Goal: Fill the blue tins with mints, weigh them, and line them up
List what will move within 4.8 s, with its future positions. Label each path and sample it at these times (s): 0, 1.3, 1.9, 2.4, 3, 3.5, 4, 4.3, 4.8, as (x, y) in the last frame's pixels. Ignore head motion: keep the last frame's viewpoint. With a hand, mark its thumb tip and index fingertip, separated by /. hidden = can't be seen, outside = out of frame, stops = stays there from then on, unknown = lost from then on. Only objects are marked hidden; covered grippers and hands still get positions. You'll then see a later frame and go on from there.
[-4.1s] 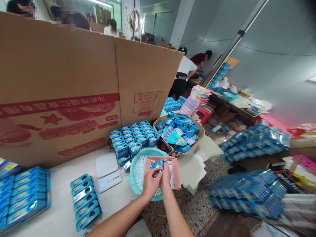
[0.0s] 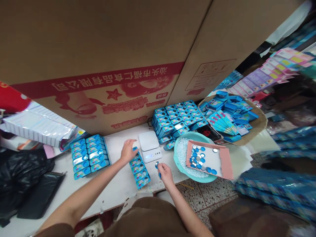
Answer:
handful of round blue lids: (159, 169) (145, 161) (142, 159) (144, 160) (149, 172) (157, 175) (152, 172) (148, 167) (146, 170)
left hand: (139, 150)/(138, 144) (137, 154)/(135, 149) (138, 156)/(137, 149) (138, 155)/(133, 148) (150, 175)/(152, 171) (140, 165)/(142, 165) (142, 164)/(128, 153) (143, 164)/(127, 158) (142, 164)/(133, 163)
right hand: (157, 163)/(159, 170) (142, 161)/(143, 159) (139, 161)/(141, 161) (141, 157)/(145, 162) (149, 162)/(147, 168) (153, 175)/(152, 171) (150, 175)/(149, 172) (146, 172)/(146, 167) (144, 172)/(146, 174)

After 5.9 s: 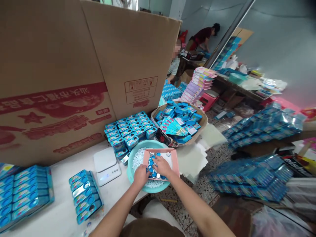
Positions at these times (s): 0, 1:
handful of round blue lids: (154, 165) (161, 169)
left hand: (148, 172)/(148, 168) (142, 181)/(146, 176)
right hand: (154, 166)/(152, 160) (160, 165)/(161, 166)

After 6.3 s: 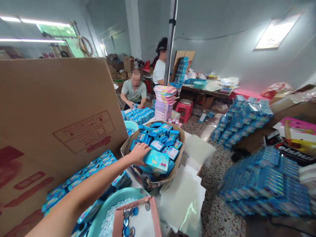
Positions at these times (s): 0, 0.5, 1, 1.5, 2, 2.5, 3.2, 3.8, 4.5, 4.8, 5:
shallow teal cardboard tray with white inside: (156, 161) (132, 159) outside outside outside stops
left hand: (149, 165)/(152, 148) (127, 174)/(125, 158) unknown

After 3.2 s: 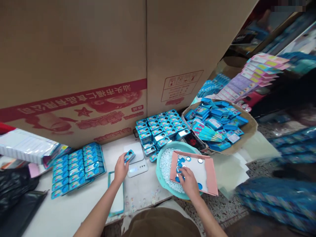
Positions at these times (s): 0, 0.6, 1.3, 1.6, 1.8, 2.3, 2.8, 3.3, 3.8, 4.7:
pinch of white mints: hidden hidden (165, 160) (164, 162) (163, 165) (162, 163) (130, 150) (130, 151) (130, 150) hidden
left hand: (128, 160)/(127, 153) (128, 161)/(120, 153) (138, 196)/(139, 195) (138, 195)/(139, 194) (138, 194)/(139, 193) (135, 191)/(136, 191) (129, 196)/(131, 196) (129, 195)/(131, 195) (129, 195)/(131, 195) (132, 191)/(134, 192)
right hand: (179, 173)/(178, 170) (178, 177)/(177, 174) (162, 163)/(161, 158) (162, 165)/(160, 163) (162, 166)/(160, 164) (159, 161)/(159, 161) (131, 152)/(128, 152) (130, 153)/(128, 153) (129, 152)/(128, 151) (164, 172)/(161, 167)

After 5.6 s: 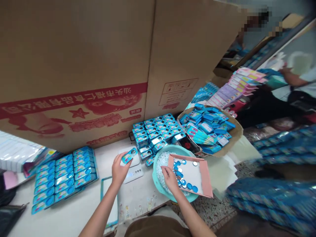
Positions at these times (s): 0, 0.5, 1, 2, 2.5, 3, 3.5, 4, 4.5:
shallow teal cardboard tray with white inside: (111, 201) (111, 201) (111, 201) (111, 201) (111, 201) (111, 201) (114, 206) (116, 200) (117, 196)
small blue mint tin: (129, 156) (153, 168) (126, 159) (129, 155) (129, 155) (111, 182) (111, 186) (112, 180) (110, 177)
left hand: (131, 159)/(128, 153) (158, 172)/(155, 164) (130, 161)/(124, 158) (124, 171)/(116, 164) (131, 160)/(124, 151) (109, 186)/(112, 176) (107, 190)/(112, 182) (109, 183)/(114, 175) (147, 148)/(144, 139)
right hand: (163, 168)/(160, 167) (172, 163)/(164, 164) (181, 173)/(176, 174) (181, 180)/(176, 181) (178, 180)/(173, 181) (124, 219)/(121, 209) (119, 222)/(120, 218) (125, 213)/(122, 211) (147, 197)/(144, 187)

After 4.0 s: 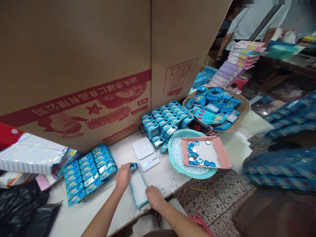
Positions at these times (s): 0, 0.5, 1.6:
small blue mint tin: (159, 142) (157, 141) (139, 146)
left hand: (129, 172)/(132, 164) (159, 134)/(154, 126) (142, 147)/(138, 139)
right hand: (149, 196)/(146, 195) (168, 177)/(163, 169) (181, 168)/(176, 165)

